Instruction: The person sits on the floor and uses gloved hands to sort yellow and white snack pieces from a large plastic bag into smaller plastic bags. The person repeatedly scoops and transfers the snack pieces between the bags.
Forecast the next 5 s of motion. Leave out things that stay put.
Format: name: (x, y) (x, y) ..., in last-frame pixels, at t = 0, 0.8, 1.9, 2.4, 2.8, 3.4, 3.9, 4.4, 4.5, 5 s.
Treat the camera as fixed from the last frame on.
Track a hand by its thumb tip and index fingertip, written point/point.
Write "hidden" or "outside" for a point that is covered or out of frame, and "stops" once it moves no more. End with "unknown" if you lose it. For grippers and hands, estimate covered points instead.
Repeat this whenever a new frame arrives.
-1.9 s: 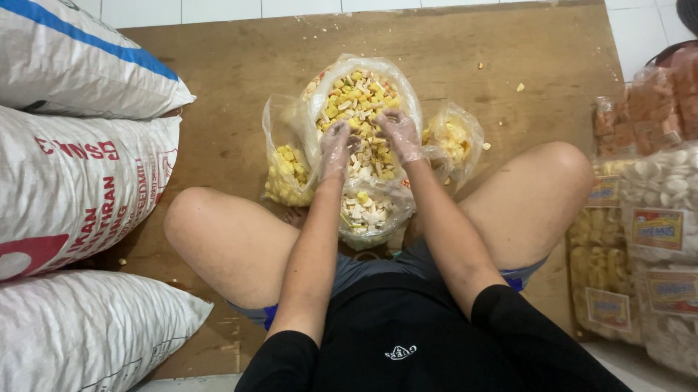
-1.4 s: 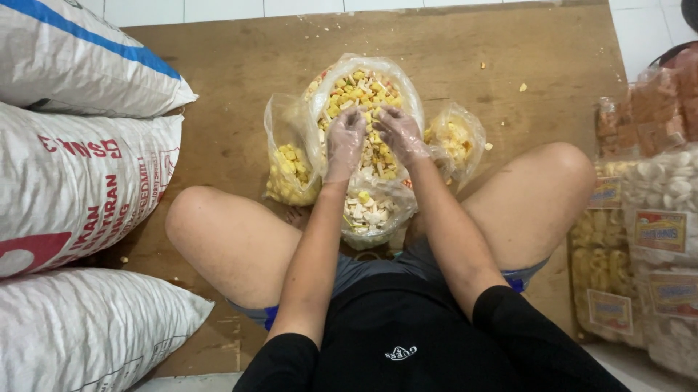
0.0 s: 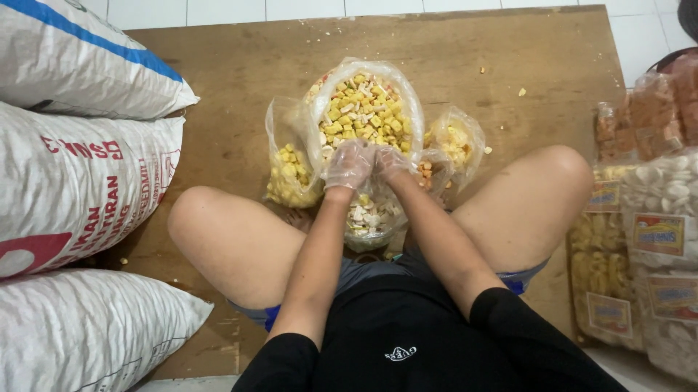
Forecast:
left hand: (379, 152)/(373, 156) (359, 164)/(361, 166) (385, 162)/(384, 152) (348, 172)/(346, 167) (352, 156)/(350, 162) (359, 161)/(352, 167) (359, 170)/(356, 175) (363, 140)/(359, 138) (353, 129)/(349, 124) (355, 122)/(348, 119)
right hand: (365, 169)/(364, 160) (364, 167)/(365, 160) (382, 103)/(384, 98) (332, 134)/(327, 119) (355, 140)/(354, 127) (381, 167)/(388, 153) (377, 163)/(379, 152) (373, 119)/(379, 109) stops

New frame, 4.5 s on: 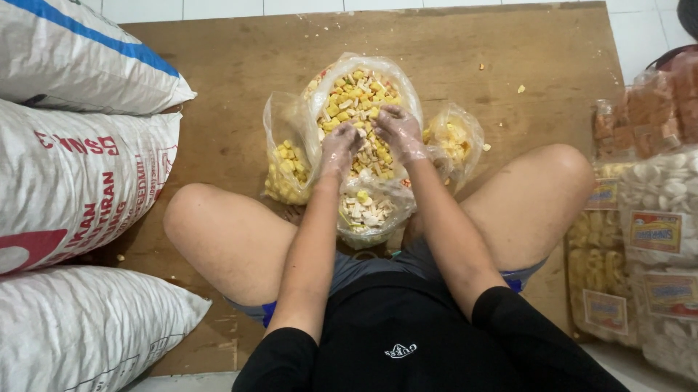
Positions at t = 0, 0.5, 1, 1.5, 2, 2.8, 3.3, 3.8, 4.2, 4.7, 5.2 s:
left hand: (356, 129)/(351, 123) (357, 122)/(350, 118) (375, 138)/(368, 128) (372, 174)/(370, 173) (293, 127)/(297, 128) (284, 106)/(287, 108) (338, 108)/(337, 113) (356, 151)/(350, 154) (351, 152)/(347, 156) (362, 161)/(361, 162) (362, 196)/(354, 194)
right hand: (378, 112)/(384, 106) (376, 113)/(380, 107) (382, 110)/(386, 104) (381, 112)/(384, 106) (371, 115)/(375, 108) (336, 135)/(335, 120) (368, 137)/(368, 124) (367, 155)/(364, 144) (369, 156)/(371, 158) (375, 144)/(378, 142) (378, 180)/(377, 178)

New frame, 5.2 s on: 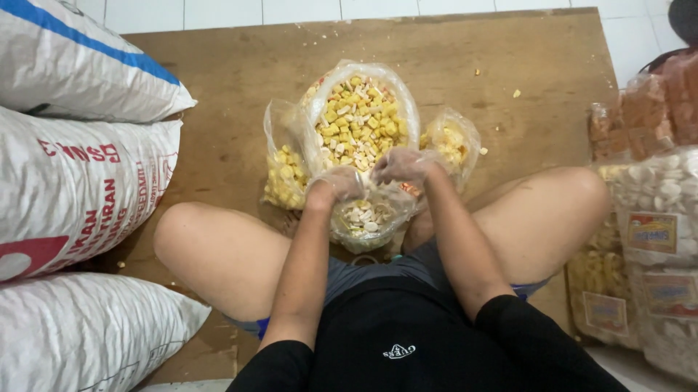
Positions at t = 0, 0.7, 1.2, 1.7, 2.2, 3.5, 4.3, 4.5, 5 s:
left hand: (360, 200)/(352, 199) (356, 201)/(347, 199) (351, 197)/(347, 196) (362, 208)/(349, 211) (351, 198)/(342, 197) (347, 187)/(342, 188) (344, 181)/(341, 184) (344, 181)/(340, 183) (350, 182)/(346, 183)
right hand: (375, 184)/(374, 183) (382, 197)/(388, 190) (385, 195)/(390, 194) (393, 192)/(402, 197) (383, 187)/(398, 185) (362, 233)/(363, 215) (374, 230)/(381, 225) (366, 226)/(375, 225) (373, 196)/(384, 177)

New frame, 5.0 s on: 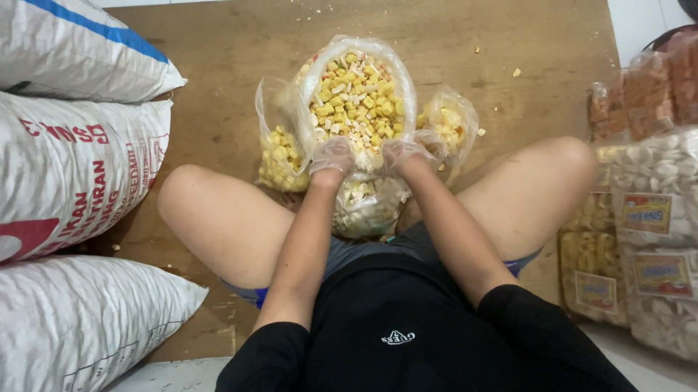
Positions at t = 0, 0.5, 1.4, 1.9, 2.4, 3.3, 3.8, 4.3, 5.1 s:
left hand: (348, 159)/(345, 160) (342, 143)/(340, 149) (346, 143)/(342, 147) (347, 148)/(344, 149) (346, 158)/(339, 160) (367, 155)/(369, 150) (372, 174)/(370, 164) (376, 165)/(362, 157) (350, 140)/(348, 143)
right hand: (372, 174)/(383, 154) (370, 157)/(378, 151) (382, 168)/(392, 150) (389, 155)/(398, 154) (402, 150)/(402, 158) (374, 192)/(377, 178) (375, 203)/(379, 183) (376, 156)/(377, 149) (378, 146)/(379, 138)

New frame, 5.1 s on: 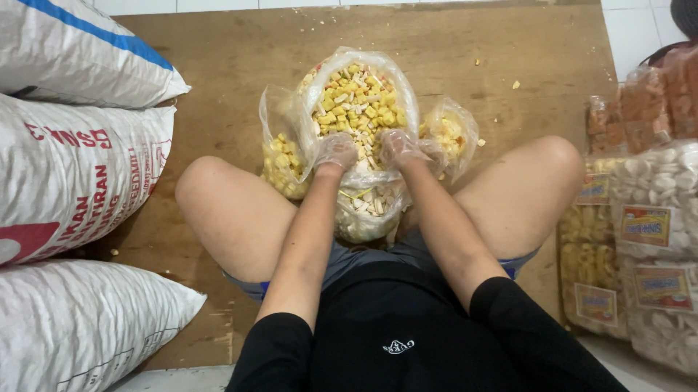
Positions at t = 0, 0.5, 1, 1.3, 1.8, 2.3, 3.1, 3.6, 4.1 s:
left hand: (348, 152)/(346, 155) (342, 155)/(342, 161) (357, 135)/(358, 131) (360, 120)/(371, 119) (370, 198)/(364, 189) (359, 158)/(357, 157) (356, 154)/(357, 156) (358, 160)/(359, 164) (367, 147)/(363, 148)
right hand: (376, 158)/(377, 150) (379, 153)/(379, 146) (382, 117)/(383, 107) (382, 103)/(383, 96) (382, 95)/(383, 89) (325, 117)/(326, 94) (366, 157)/(362, 149) (361, 155)/(360, 151) (365, 140)/(369, 142)

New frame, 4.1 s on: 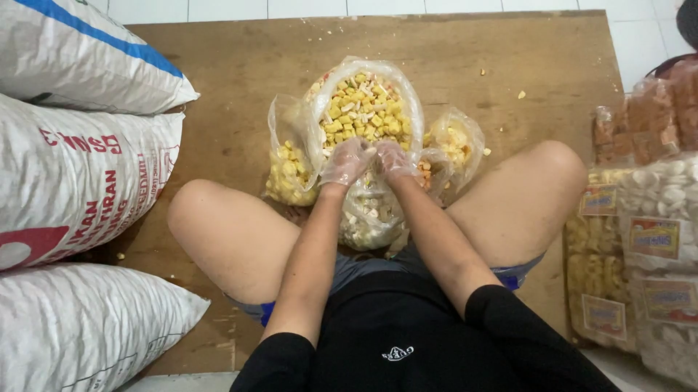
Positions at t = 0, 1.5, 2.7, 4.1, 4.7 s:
left hand: (375, 154)/(371, 155) (360, 167)/(359, 169) (360, 163)/(360, 167) (380, 138)/(382, 143) (391, 207)/(379, 204)
right hand: (372, 147)/(377, 149) (381, 163)/(379, 158) (375, 163)/(375, 162) (395, 113)/(400, 109) (381, 151)/(384, 145)

